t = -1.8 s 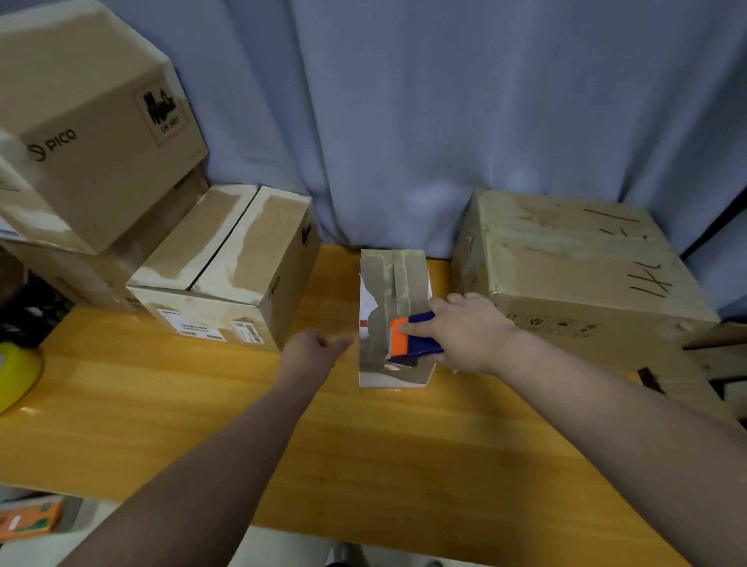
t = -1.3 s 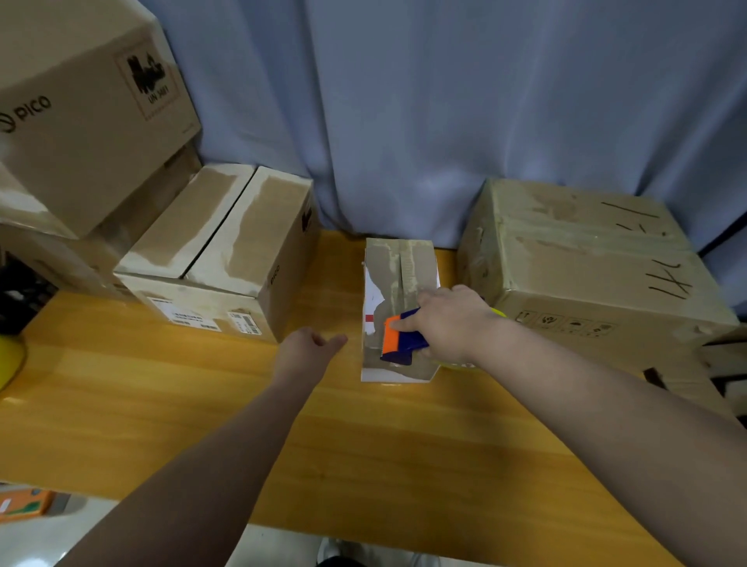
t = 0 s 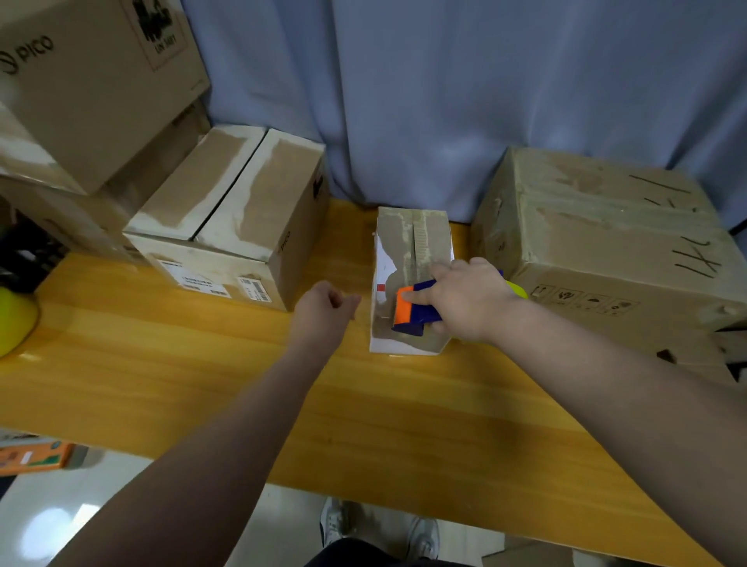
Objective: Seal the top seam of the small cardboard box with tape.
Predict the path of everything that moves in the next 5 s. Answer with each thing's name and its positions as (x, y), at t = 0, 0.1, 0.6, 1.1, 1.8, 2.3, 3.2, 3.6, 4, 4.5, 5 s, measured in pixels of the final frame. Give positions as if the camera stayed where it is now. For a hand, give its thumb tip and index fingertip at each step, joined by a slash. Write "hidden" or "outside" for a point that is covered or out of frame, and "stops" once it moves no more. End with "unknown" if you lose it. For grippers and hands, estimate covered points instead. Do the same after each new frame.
blue and orange tape dispenser with tape roll: (432, 306) (436, 308) (443, 306) (433, 312) (432, 310) (431, 310) (428, 313) (430, 312) (430, 311) (402, 302) (472, 290)
left hand: (356, 292)/(346, 305) (355, 295)/(345, 309) (356, 284)/(346, 299) (346, 302)/(335, 321) (355, 310)/(353, 323) (365, 320)/(359, 340) (359, 329)/(365, 291) (386, 332)/(391, 279) (385, 324)/(389, 311) (356, 316)/(366, 271) (370, 314)/(375, 270)
right hand: (427, 312)/(397, 284) (430, 316)/(400, 284) (433, 321)/(409, 277) (423, 321)/(397, 289) (417, 316)/(393, 286) (416, 318)/(393, 288) (419, 317)/(394, 289) (414, 316)/(397, 293) (416, 315)/(396, 295) (395, 316)/(382, 280) (473, 296)/(434, 271)

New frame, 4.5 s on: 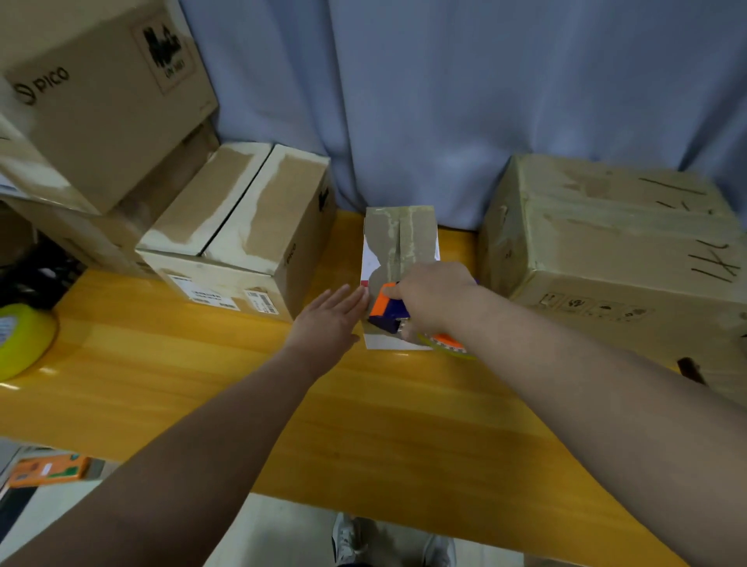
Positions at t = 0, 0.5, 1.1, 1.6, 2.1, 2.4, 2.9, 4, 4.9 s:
blue and orange tape dispenser with tape roll: (406, 313) (484, 297) (475, 295) (417, 313) (455, 330) (456, 332) (490, 345) (475, 372) (434, 377)
small brown and white cardboard box: (400, 272) (400, 272) (413, 267) (378, 265) (372, 273) (372, 272) (381, 270) (387, 262) (384, 265)
left hand: (361, 327)/(370, 282) (375, 326)/(379, 281) (424, 340)/(413, 288) (363, 329)/(376, 281) (379, 340)/(392, 288) (386, 339)/(396, 286) (385, 325)/(389, 282) (405, 316)/(391, 277) (383, 329)/(393, 282)
right hand: (399, 328)/(386, 291) (478, 306)/(438, 281) (464, 301)/(435, 287) (408, 318)/(384, 288) (446, 335)/(419, 293) (445, 336)/(421, 292) (472, 348)/(445, 308) (469, 352)/(486, 346) (422, 324)/(428, 336)

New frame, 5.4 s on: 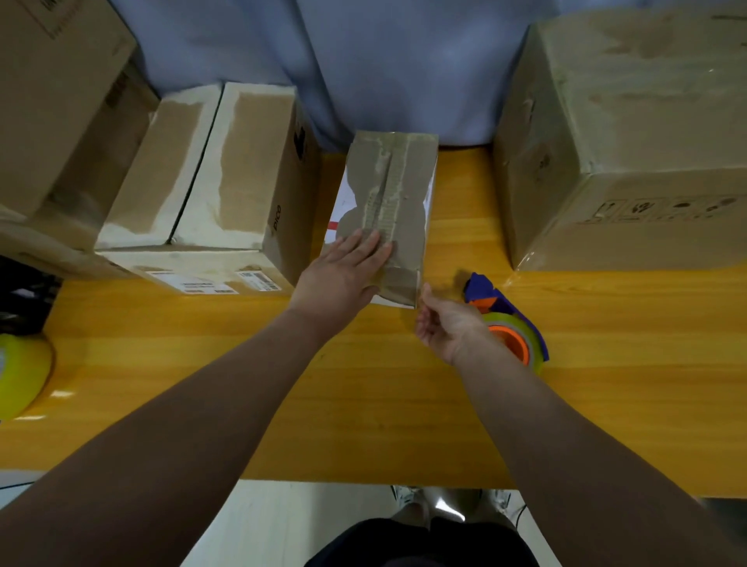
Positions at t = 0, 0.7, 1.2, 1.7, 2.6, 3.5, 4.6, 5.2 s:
small brown and white cardboard box: (384, 215) (390, 216) (395, 214) (394, 215) (396, 217) (413, 224) (556, 252) (639, 278)
left hand: (380, 282)/(389, 233) (379, 278)/(395, 232) (375, 284)/(390, 242) (370, 284)/(388, 251) (396, 278)/(396, 237) (352, 209)/(337, 165) (577, 268)/(600, 210) (676, 311)/(629, 273)
right hand: (413, 286)/(417, 301) (437, 296)/(433, 239) (411, 305)/(405, 243) (404, 275)/(393, 249) (399, 277)/(408, 219) (458, 252)/(457, 229) outside (740, 284)/(727, 260)

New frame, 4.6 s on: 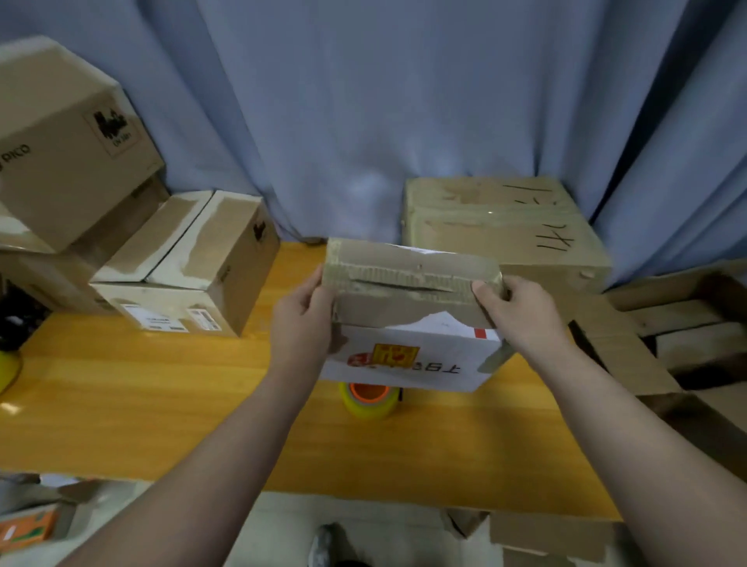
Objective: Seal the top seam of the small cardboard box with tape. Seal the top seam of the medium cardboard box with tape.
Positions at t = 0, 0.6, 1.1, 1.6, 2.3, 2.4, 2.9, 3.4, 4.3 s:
blue and orange tape dispenser with tape roll: (370, 393) (370, 393) (370, 393) (370, 393) (370, 393) (370, 393) (367, 372) (314, 318) (257, 238)
small brown and white cardboard box: (414, 313) (495, 346) (505, 352) stops
medium cardboard box with pale-edged flaps: (189, 260) (189, 260) (189, 260) (193, 259) (254, 276) (253, 279) (230, 288) (231, 302) (284, 318)
left hand: (326, 282)/(344, 258) (450, 341)/(436, 320) (251, 291)/(248, 278) (125, 271)/(120, 263) (194, 291)/(194, 281) (189, 287)/(195, 285) (266, 319)/(232, 278) (219, 361)/(226, 297) (204, 354)/(222, 284)
right hand: (477, 278)/(485, 297) (493, 329)/(501, 318) (318, 291)/(319, 279) (197, 271)/(206, 261) (263, 283)/(287, 257) (260, 294)/(290, 262) (364, 364)/(387, 328) (327, 323)/(325, 296) (257, 233)/(275, 247)

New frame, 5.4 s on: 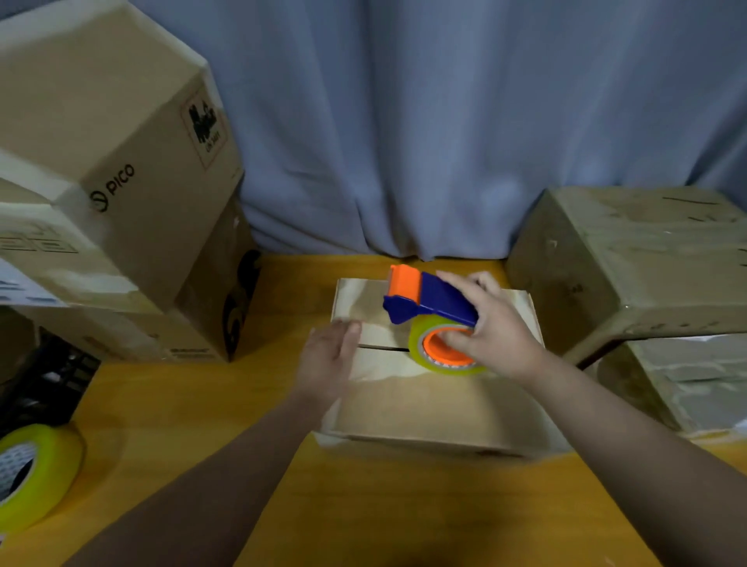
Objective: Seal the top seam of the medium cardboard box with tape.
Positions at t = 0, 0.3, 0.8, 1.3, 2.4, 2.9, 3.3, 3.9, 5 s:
blue and orange tape dispenser with tape roll: (439, 320) (446, 346) (472, 356) (426, 379) (337, 316) (365, 331) (410, 336) (494, 281) (645, 320)
medium cardboard box with pale-edged flaps: (434, 368) (439, 375) (439, 375) (439, 375) (439, 375) (438, 373) (437, 374) (450, 370) (443, 368)
left hand: (357, 326)/(363, 321) (379, 267)/(394, 300) (357, 264)/(359, 274) (280, 300)/(262, 324) (320, 336)/(281, 347) (328, 313)/(345, 355) (382, 353)/(336, 303) (404, 444)/(371, 324) (410, 407)/(368, 320)
right hand: (435, 333)/(438, 269) (440, 338)/(442, 274) (416, 324)/(405, 247) (413, 315)/(393, 269) (394, 332)/(376, 293) (394, 336)/(377, 297) (397, 306)/(401, 276) (409, 312)/(391, 288) (479, 341)/(449, 308)

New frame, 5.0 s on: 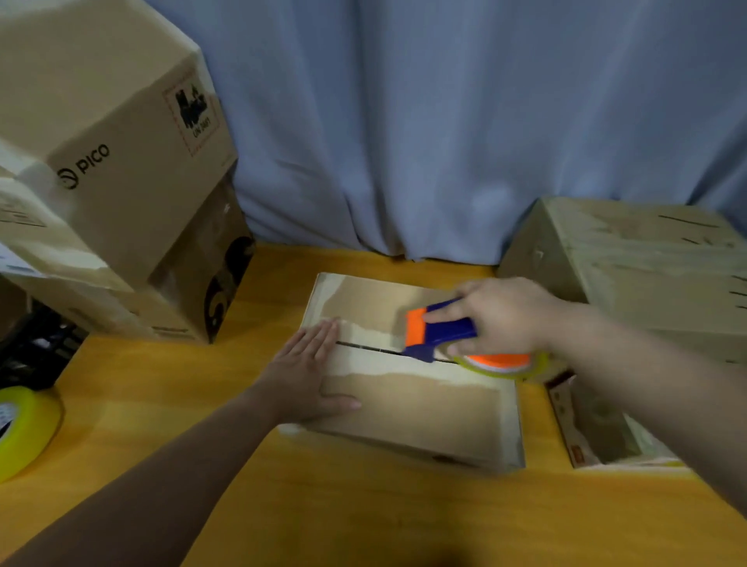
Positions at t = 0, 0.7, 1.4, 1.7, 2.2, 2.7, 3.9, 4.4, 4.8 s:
blue and orange tape dispenser with tape roll: (469, 339) (514, 357) (516, 351) (488, 341) (451, 313) (465, 315) (479, 337) (480, 343) (464, 340)
medium cardboard box with pale-edged flaps: (406, 369) (409, 371) (397, 375) (367, 361) (341, 337) (342, 332) (343, 334) (340, 335) (329, 322)
left hand: (362, 405)/(338, 316) (381, 376)/(345, 320) (439, 455)/(415, 342) (398, 435)/(385, 325) (372, 400)/(372, 308) (415, 356)/(374, 298) (386, 329)/(371, 290) (456, 369)/(416, 303) (421, 364)/(399, 296)
right hand: (437, 346)/(415, 311) (469, 350)/(456, 336) (469, 351)/(430, 304) (441, 338)/(404, 308) (412, 311)/(396, 293) (445, 317)/(421, 280) (459, 342)/(437, 293) (462, 340)/(442, 288) (445, 333)/(415, 287)

